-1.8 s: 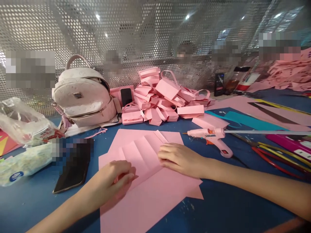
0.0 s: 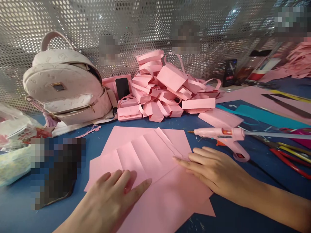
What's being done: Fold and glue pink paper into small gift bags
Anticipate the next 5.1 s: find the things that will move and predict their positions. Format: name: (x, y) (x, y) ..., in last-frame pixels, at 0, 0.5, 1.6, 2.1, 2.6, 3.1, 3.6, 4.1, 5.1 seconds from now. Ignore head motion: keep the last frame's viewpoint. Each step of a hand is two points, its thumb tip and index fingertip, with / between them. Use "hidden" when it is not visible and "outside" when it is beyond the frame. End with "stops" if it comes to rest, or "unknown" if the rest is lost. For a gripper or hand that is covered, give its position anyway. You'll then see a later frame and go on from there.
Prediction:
creased pink paper sheet: (142, 159) (143, 161) (140, 166) (131, 180) (130, 172) (138, 160) (149, 172) (151, 171) (153, 171)
left hand: (121, 193)/(149, 180) (126, 188)/(125, 192) (122, 196)/(132, 184) unknown
right hand: (188, 166)/(174, 160) (175, 160)/(179, 163) (163, 184)/(159, 179) (176, 166)/(171, 169) (174, 147)/(171, 152) (173, 179)/(156, 175) (163, 222)/(142, 206) (163, 226)/(144, 212) (162, 223)/(147, 214)

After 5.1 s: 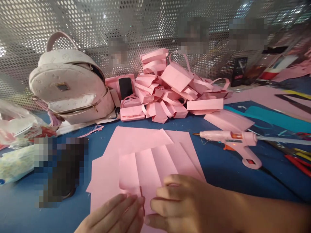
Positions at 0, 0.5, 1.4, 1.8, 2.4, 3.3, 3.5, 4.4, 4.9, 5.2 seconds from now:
right hand: (165, 232)/(149, 221) (164, 214)/(154, 217) (163, 212)/(145, 211) (166, 224)/(147, 218) (163, 226)/(145, 218) (162, 221)/(145, 214) (164, 227)/(145, 216) (165, 226)/(144, 215) (179, 222)/(163, 208) (221, 207)/(195, 194)

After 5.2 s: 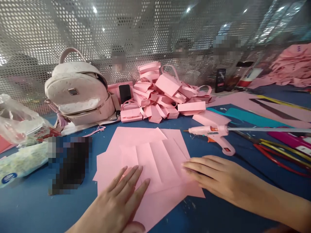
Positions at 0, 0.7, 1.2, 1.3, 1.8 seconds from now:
creased pink paper sheet: (155, 166) (143, 167) (132, 169) (131, 169) (126, 176)
left hand: (145, 223)/(150, 181) outside/(155, 195) (129, 202)/(140, 189) (127, 203)/(138, 190) (139, 208)/(146, 206)
right hand: (202, 179)/(184, 175) (161, 188)/(155, 184) (159, 196)/(155, 186) (157, 198)/(153, 188) (153, 198)/(154, 199)

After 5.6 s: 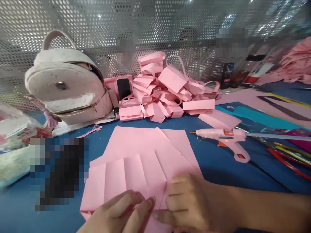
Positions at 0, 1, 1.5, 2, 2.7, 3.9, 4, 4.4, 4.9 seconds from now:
creased pink paper sheet: (126, 184) (163, 223) (144, 217) (146, 193) (138, 185) (135, 195) (131, 203) (119, 186) (117, 191)
right hand: (172, 232)/(155, 217) (143, 175)/(134, 165) (135, 165)/(146, 161) (145, 152)/(153, 153) (152, 146)/(156, 149) (146, 141)/(147, 131) (143, 147)/(144, 134) (138, 151)/(136, 137) (134, 150)/(135, 149)

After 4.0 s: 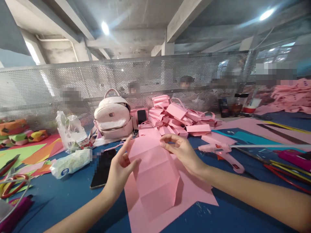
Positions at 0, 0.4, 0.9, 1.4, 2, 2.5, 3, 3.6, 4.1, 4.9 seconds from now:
creased pink paper sheet: (155, 173) (147, 168) (147, 169) (150, 178) (146, 186) (147, 173) (152, 178) (153, 175) (157, 173) (148, 192)
left hand: (142, 156)/(132, 139) (136, 154)/(135, 145) (135, 153)/(134, 143) (140, 157)/(144, 154) (136, 153)/(140, 154) (136, 152)/(139, 152) (138, 156)/(141, 157) (141, 157)/(143, 163) (139, 156)/(142, 159) (142, 159)/(128, 172)
right hand: (161, 143)/(160, 140) (158, 147)/(156, 142) (157, 144)/(156, 146) (152, 148)/(145, 142) (138, 147)/(142, 151) (146, 139)/(150, 142) (146, 145)/(150, 148) (152, 143)/(156, 146) (154, 140)/(159, 141) (141, 162)/(142, 161)

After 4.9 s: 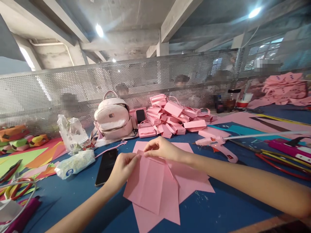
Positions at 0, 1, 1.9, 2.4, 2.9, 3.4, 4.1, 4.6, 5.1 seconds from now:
creased pink paper sheet: (150, 183) (145, 157) (156, 164) (149, 157) (145, 156) (142, 148) (154, 158) (152, 160) (149, 162)
left hand: (143, 154)/(130, 166) (135, 146)/(126, 139) (146, 153)/(150, 149) (141, 149)/(144, 142) (138, 147)/(143, 145) (130, 142)/(123, 138) (137, 149)/(135, 144) (135, 146)/(135, 150) (138, 154)/(139, 155)
right hand: (142, 156)/(143, 156) (155, 141)/(150, 140) (137, 140)/(141, 138) (137, 144)/(135, 141) (137, 144)/(132, 143) (153, 139)/(152, 125) (157, 143)/(154, 138) (156, 141)/(155, 141) (152, 150)/(151, 150)

